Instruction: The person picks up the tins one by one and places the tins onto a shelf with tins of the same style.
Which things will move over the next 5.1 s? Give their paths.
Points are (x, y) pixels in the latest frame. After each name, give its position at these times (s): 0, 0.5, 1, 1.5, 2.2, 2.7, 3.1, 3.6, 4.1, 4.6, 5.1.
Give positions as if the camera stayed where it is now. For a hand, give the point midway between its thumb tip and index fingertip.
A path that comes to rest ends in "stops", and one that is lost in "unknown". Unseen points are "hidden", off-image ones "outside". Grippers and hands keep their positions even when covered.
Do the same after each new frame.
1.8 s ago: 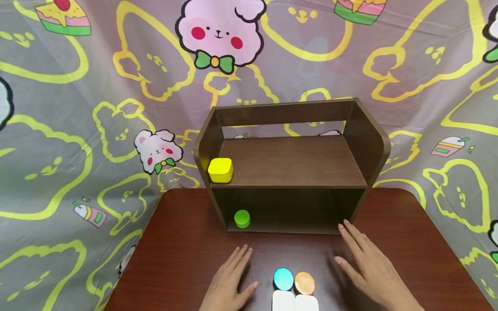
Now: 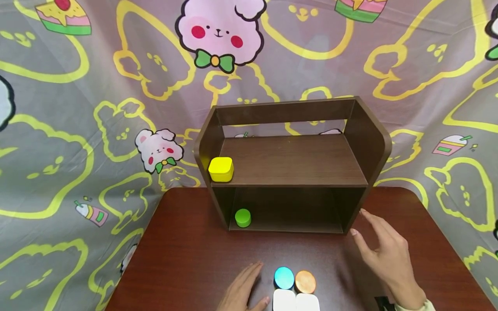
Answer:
gold square tin: (284, 301) (284, 301) (284, 301) (284, 301) (284, 301) (284, 301) (284, 301) (283, 303) (281, 300) (281, 296) (281, 278)
left hand: (266, 281) (271, 285) (276, 294) (281, 300) (285, 302) (285, 302) (286, 303) (285, 304) (282, 300) (282, 297) (283, 280)
right hand: (358, 221) (358, 217) (362, 212) (364, 207) (364, 200) stops

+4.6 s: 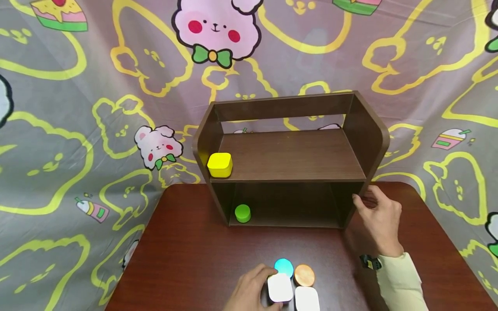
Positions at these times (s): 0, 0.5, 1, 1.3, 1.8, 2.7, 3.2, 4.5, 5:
gold square tin: (280, 289) (280, 271) (275, 256) (270, 238) (263, 222) (267, 199) (264, 185) (275, 161) (279, 161)
left hand: (281, 291) (281, 274) (276, 257) (270, 241) (263, 225) (267, 201) (264, 183) (274, 162) (278, 161)

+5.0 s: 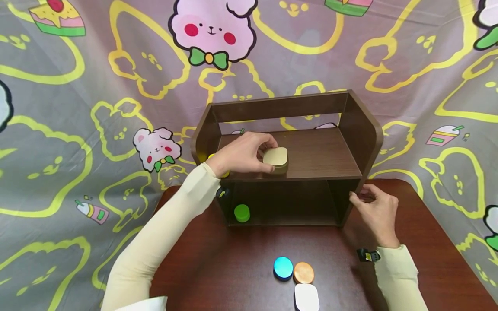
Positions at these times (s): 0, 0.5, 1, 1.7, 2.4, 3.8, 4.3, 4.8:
left hand: (275, 160) (274, 160) (274, 159) (278, 160) (273, 150) (273, 202) (276, 218) (276, 238)

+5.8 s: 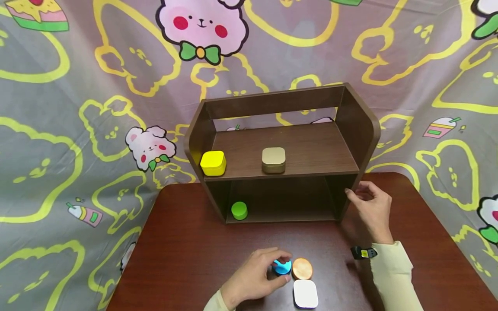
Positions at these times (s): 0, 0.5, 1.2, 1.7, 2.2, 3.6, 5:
silver square tin: (306, 295) (306, 295) (306, 295) (306, 295) (304, 299) (303, 298) (304, 279)
left hand: (292, 271) (303, 285) (306, 294) (306, 297) (309, 304) (310, 302) (305, 279)

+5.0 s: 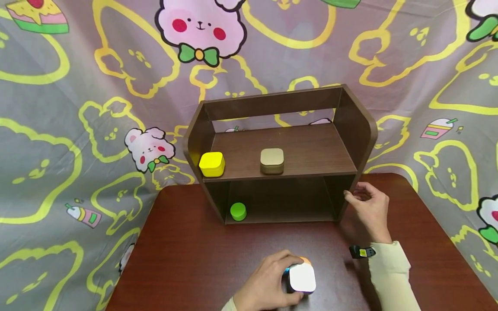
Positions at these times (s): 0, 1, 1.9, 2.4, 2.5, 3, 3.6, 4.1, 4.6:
silver square tin: (302, 279) (293, 253) (290, 232) (291, 220) (290, 215) (294, 196) (300, 179) (310, 162) (313, 156)
left hand: (304, 280) (295, 255) (292, 232) (293, 221) (292, 217) (296, 195) (302, 179) (310, 163) (316, 155)

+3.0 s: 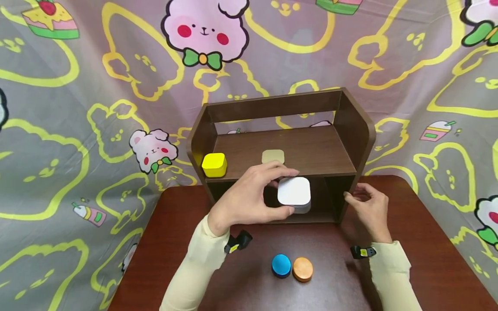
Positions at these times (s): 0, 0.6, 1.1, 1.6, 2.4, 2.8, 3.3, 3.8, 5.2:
silver square tin: (294, 194) (300, 178) (309, 162) (313, 156) (329, 155) (333, 155) (331, 156) stops
left hand: (297, 193) (302, 178) (310, 163) (316, 155) (330, 155) (330, 154) (329, 156) (330, 157) (336, 145)

